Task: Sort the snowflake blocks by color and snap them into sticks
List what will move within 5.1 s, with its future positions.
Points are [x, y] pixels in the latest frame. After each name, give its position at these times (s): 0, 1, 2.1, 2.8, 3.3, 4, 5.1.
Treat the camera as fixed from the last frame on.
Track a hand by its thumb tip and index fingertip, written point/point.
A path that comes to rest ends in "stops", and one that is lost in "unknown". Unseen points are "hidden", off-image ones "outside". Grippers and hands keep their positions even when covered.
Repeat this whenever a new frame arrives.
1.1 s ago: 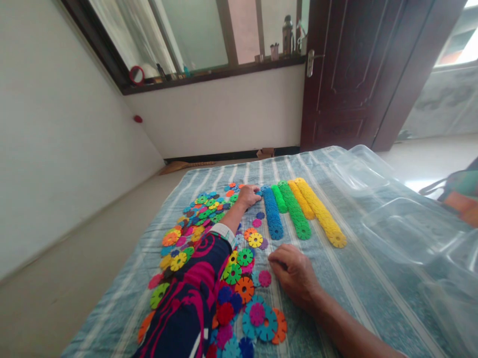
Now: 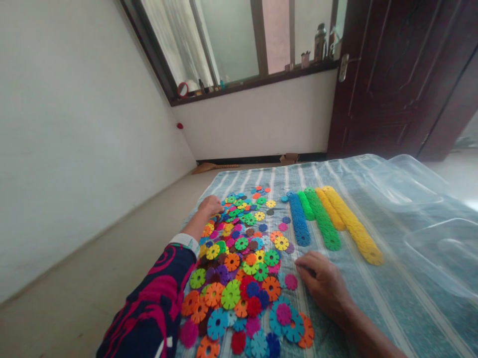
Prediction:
small blue snowflake disc: hidden hidden hidden [225, 208] [225, 209] [259, 199] [285, 198]
left hand: [221, 212]/[221, 211] [218, 217]/[220, 215] [224, 214]/[225, 210] [227, 215]/[227, 211] [226, 215]/[226, 211] [258, 202]/[258, 200] [280, 200]/[284, 197]

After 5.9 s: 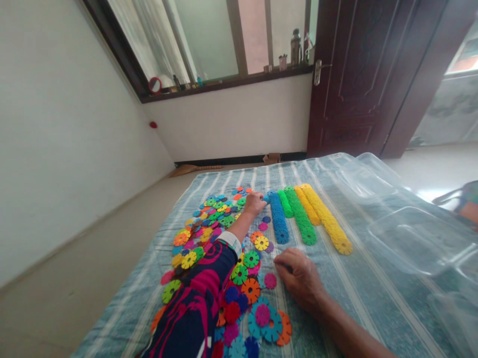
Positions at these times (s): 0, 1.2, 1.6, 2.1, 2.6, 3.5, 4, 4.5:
left hand: [264, 203]/[265, 200] [251, 262]/[253, 268] [270, 272]/[271, 269] [284, 284]/[278, 278] [275, 276]/[272, 274] [293, 316]/[287, 297] [287, 308]/[295, 291] [253, 281]/[258, 274]
right hand: [278, 263]/[274, 269] [284, 261]/[280, 264] [288, 262]/[284, 264] [288, 259]/[284, 261] [289, 260]/[285, 263] [283, 265]/[279, 270] stops

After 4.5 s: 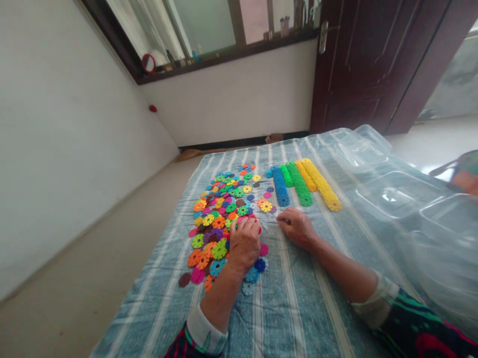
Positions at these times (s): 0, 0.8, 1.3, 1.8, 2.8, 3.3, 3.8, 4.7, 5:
left hand: [258, 232]/[262, 228] [265, 204]/[266, 202] [257, 197]/[260, 198] [275, 265]/[276, 251] [262, 239]/[265, 231] [303, 266]/[301, 257] [303, 254]/[300, 257] [293, 254]/[294, 258] [296, 259]/[296, 258]

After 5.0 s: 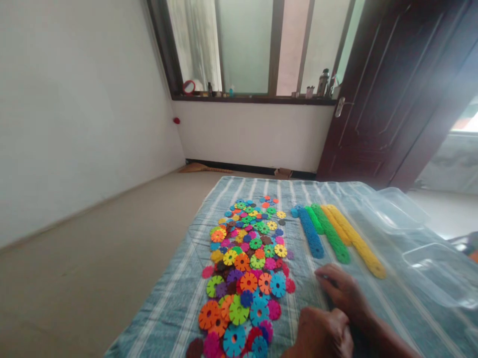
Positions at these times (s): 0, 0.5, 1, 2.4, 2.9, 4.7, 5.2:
small blue snowflake disc: hidden hidden hidden [252, 224] [276, 207] [295, 214] [295, 214]
left hand: [343, 334]/[340, 333] [356, 345]/[349, 322] [359, 344]/[356, 325] [356, 341]/[350, 321] [352, 346]/[345, 330] unknown
right hand: [318, 277]/[315, 280] [257, 239]/[253, 228] [238, 237]/[240, 228] [252, 230]/[250, 227] [278, 210]/[274, 212] [253, 232]/[252, 231] [251, 231]/[250, 228]

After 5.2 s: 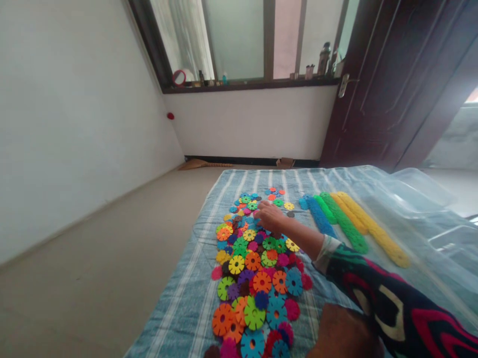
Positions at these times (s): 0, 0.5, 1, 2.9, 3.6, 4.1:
small blue snowflake disc: [255, 217] [262, 210] [303, 203] [303, 205] hidden hidden
small blue snowflake disc: hidden hidden hidden [265, 200] [306, 203] hidden
right hand: [257, 225]/[256, 223] [268, 213]/[264, 216] [305, 201]/[302, 203] [266, 200]/[263, 199] [305, 201]/[301, 201] [298, 200]/[295, 199]

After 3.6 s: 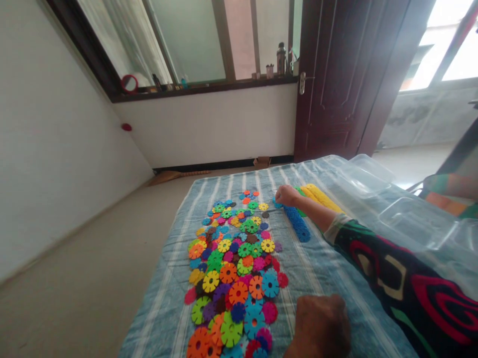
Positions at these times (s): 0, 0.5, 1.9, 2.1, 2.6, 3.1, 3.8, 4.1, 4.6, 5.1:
small blue snowflake disc: hidden hidden [239, 210] [249, 202] [279, 204] stops
small blue snowflake disc: hidden hidden hidden hidden hidden hidden hidden hidden [243, 204] [268, 196]
left hand: [338, 317]/[340, 319] [340, 317]/[342, 321] [255, 258]/[256, 248] [255, 257]/[256, 249] [257, 256]/[257, 249] [258, 258]/[259, 251] [257, 261]/[259, 254] stops
right hand: [280, 201]/[276, 202] [273, 201]/[270, 200] [242, 210]/[239, 210] [253, 202]/[251, 203] [284, 202]/[283, 204] unknown

